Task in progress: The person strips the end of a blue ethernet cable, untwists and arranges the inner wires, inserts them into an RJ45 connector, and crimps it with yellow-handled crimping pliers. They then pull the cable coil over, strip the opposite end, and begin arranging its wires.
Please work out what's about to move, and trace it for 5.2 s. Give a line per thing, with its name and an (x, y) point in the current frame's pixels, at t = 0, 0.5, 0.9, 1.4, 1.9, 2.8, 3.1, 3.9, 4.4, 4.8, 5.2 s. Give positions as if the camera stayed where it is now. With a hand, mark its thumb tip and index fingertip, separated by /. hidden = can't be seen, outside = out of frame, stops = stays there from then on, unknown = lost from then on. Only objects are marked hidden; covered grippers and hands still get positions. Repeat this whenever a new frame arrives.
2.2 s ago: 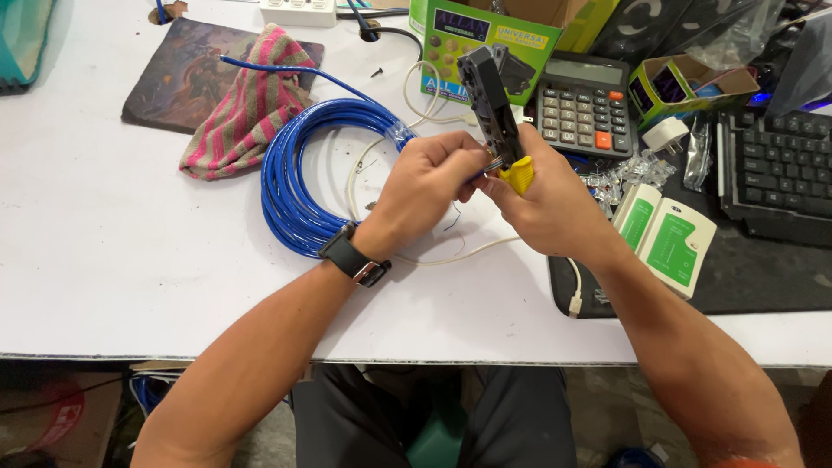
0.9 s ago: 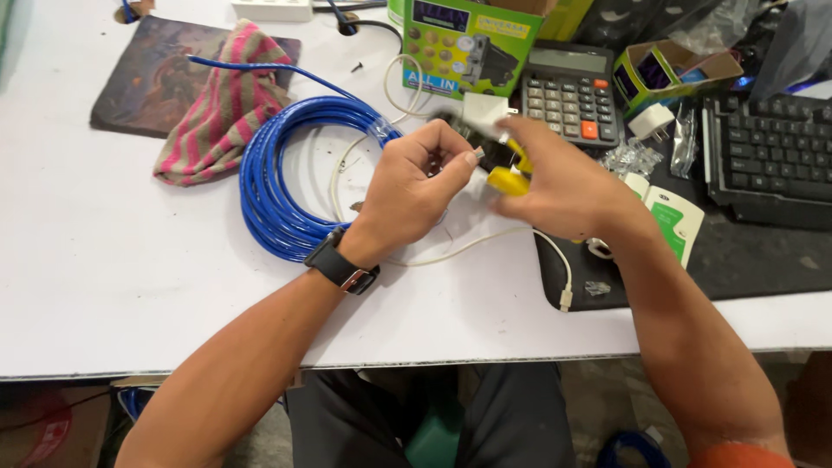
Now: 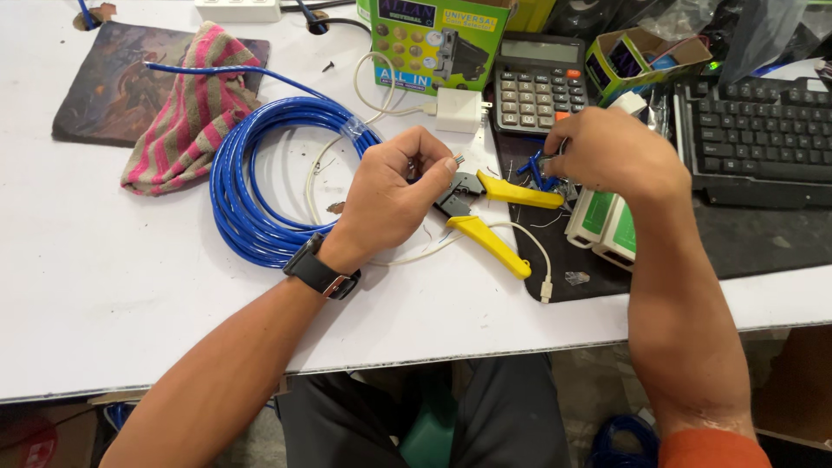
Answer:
clear RJ45 connector: hidden (552, 153) (524, 137) (493, 125) (484, 130) (480, 144) (477, 148) (471, 152) (474, 154) (474, 150) (473, 147)
left hand: (452, 165)/(448, 170) (456, 165)/(450, 169) (461, 168)/(453, 170) (463, 167)/(456, 171) (463, 166)/(457, 170) (463, 166)/(457, 168) (465, 165)/(458, 168) (462, 162)/(451, 139) (463, 164)/(447, 136) (463, 164)/(443, 135) (464, 161)/(440, 139)
right hand: (550, 172)/(554, 154) (560, 169)/(562, 156) (526, 145)/(520, 137) (499, 134)/(483, 112) (500, 141)/(491, 124) (493, 141)/(489, 128) (492, 150)/(486, 134) stops

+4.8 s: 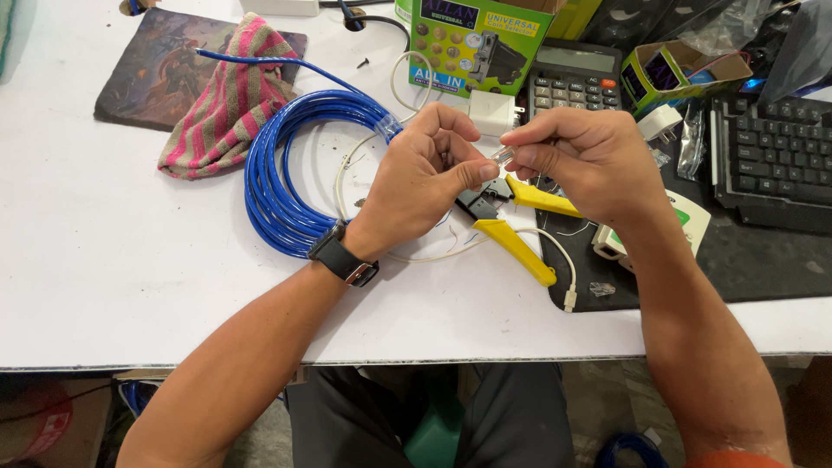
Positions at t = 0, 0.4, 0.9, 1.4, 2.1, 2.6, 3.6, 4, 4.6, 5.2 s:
left hand: (491, 168)/(473, 138) (492, 165)/(469, 142) (496, 161)/(476, 152) (485, 162)/(492, 171) (484, 163)/(482, 179) (484, 159)/(479, 173) (480, 159)/(480, 175) (485, 158)/(486, 165) (494, 167)/(502, 161) (496, 173)/(504, 168)
right hand: (518, 154)/(510, 142) (516, 151)/(511, 140) (525, 136)/(516, 127) (522, 139)/(512, 132) (520, 139)/(510, 134) (518, 142)/(509, 135) (513, 146)/(506, 138) (516, 146)/(505, 133) (516, 143)/(506, 133) (510, 145)/(501, 135)

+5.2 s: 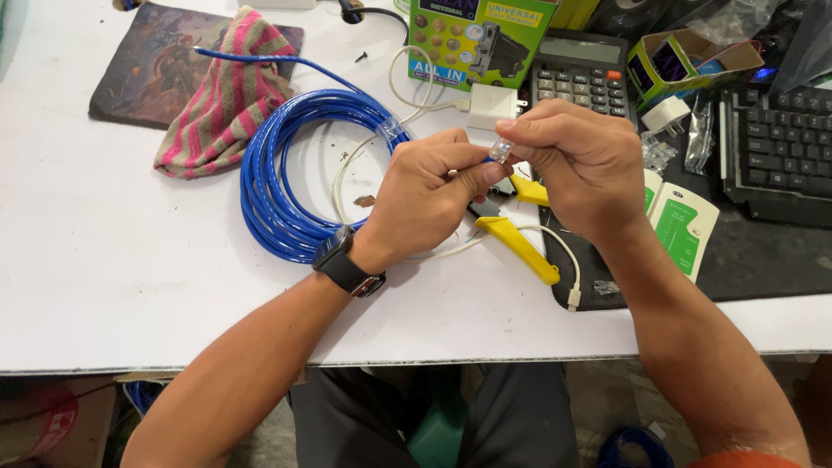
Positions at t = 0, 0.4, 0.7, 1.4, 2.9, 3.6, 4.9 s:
coiled blue ethernet cable: (316, 174) (315, 175) (316, 174) (321, 182) (322, 183) (355, 188) (383, 195)
clear RJ45 connector: (501, 151) (500, 153) (500, 153) (512, 173) (456, 129) (453, 165) (428, 231)
left hand: (499, 169)/(507, 164) (503, 171)/(508, 168) (503, 172)/(508, 168) (520, 199)/(515, 185) (448, 132)/(465, 137) (447, 164)/(463, 143) (414, 236)/(423, 225)
right hand: (512, 141)/(503, 130) (511, 141)/(502, 131) (510, 142)/(501, 132) (521, 166)/(508, 152) (457, 209)/(476, 119) (472, 209)/(464, 191) (447, 237)/(446, 227)

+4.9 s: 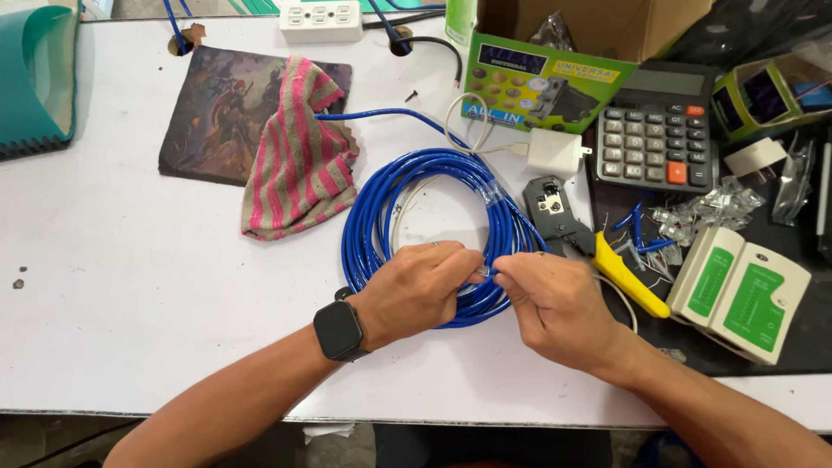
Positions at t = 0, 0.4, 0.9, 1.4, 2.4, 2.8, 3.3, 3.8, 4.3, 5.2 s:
coiled blue ethernet cable: (433, 234) (431, 235) (429, 230) (430, 230) (434, 236) (435, 236) (430, 224) (424, 221) (407, 213) (369, 241)
clear RJ45 connector: (478, 272) (485, 272) (491, 264) (487, 268) (486, 272) (488, 273) (502, 273) (513, 286) (564, 260) (568, 280)
left hand: (463, 274)/(474, 268) (474, 281)/(470, 277) (481, 273)/(481, 263) (486, 277)/(492, 250) (470, 278)/(469, 279) (471, 281)/(470, 280) (506, 288)/(509, 248) (510, 305)/(520, 267) (504, 285)/(502, 219) (484, 279)/(459, 278)
right hand: (498, 279)/(497, 269) (497, 279)/(498, 273) (502, 273)/(496, 259) (509, 276)/(504, 263) (507, 270)/(504, 275) (512, 279)/(505, 279) (510, 268)/(491, 264) (507, 263)/(485, 265) (540, 259)/(521, 259) (529, 295)/(520, 293)

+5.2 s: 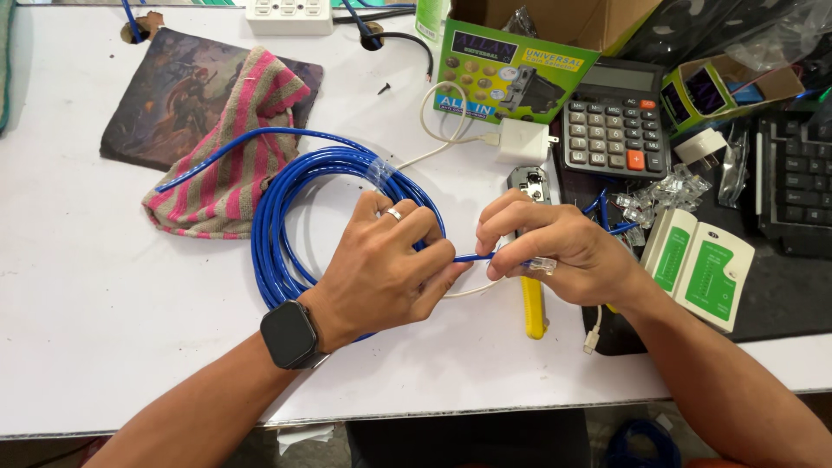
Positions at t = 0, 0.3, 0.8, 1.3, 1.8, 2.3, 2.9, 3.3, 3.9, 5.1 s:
yellow-handled crimping pliers: (537, 247) (537, 247) (537, 247) (537, 247) (537, 247) (537, 247) (541, 238) (616, 190) (540, 230) (515, 200)
coiled blue ethernet cable: (345, 234) (345, 234) (343, 240) (362, 247) (366, 259) (381, 239) (354, 230) (360, 229) (347, 222) (324, 227)
clear RJ45 connector: (542, 264) (542, 263) (508, 228) (501, 185) (498, 192) (493, 199) (485, 196) (475, 163) hidden hidden
left hand: (462, 268)/(438, 268) (460, 268)/(436, 270) (468, 268)/(457, 246) (450, 245)/(456, 217) (448, 171)/(463, 153) (498, 217)/(499, 216) (488, 205)/(469, 203) (476, 181)/(485, 177) (454, 172)/(476, 161) (449, 177)/(449, 178)
right hand: (506, 282)/(498, 279) (510, 279)/(497, 280) (490, 249)/(474, 232) (495, 219)/(494, 224) (496, 225)/(494, 229) (513, 213)/(527, 211) (514, 271)/(553, 189) (583, 250)/(595, 112) (542, 271)/(506, 201) (532, 212)/(482, 177)

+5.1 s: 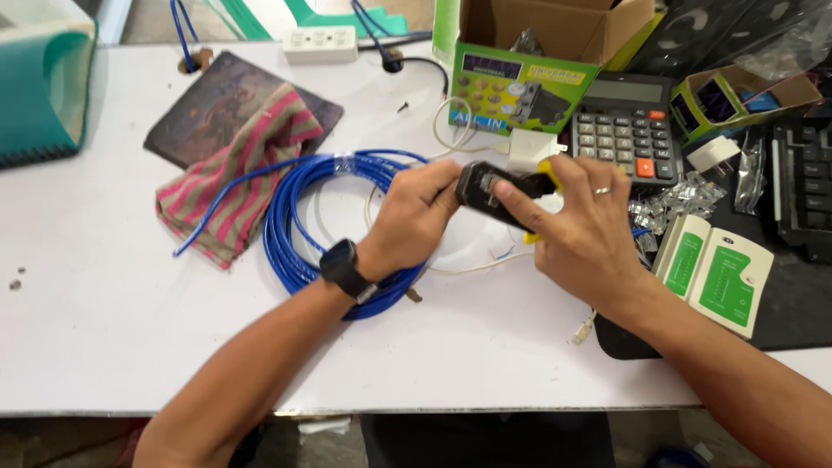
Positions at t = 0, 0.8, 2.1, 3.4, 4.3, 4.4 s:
yellow-handled crimping pliers: (523, 205) (526, 199) (539, 201) (564, 180) (492, 296) (490, 302)
clear RJ45 connector: hidden hidden hidden (471, 196) (448, 139) (451, 138)
left hand: (463, 187)/(463, 188) (462, 174)/(451, 199) (470, 199)/(478, 194) (460, 211)/(478, 174) (442, 153)/(457, 144) (443, 152)/(459, 149)
right hand: (546, 222)/(494, 187) (540, 228)/(582, 134) (563, 194)/(581, 149) (561, 195)/(564, 136) (508, 343)/(482, 252) (506, 350)/(477, 256)

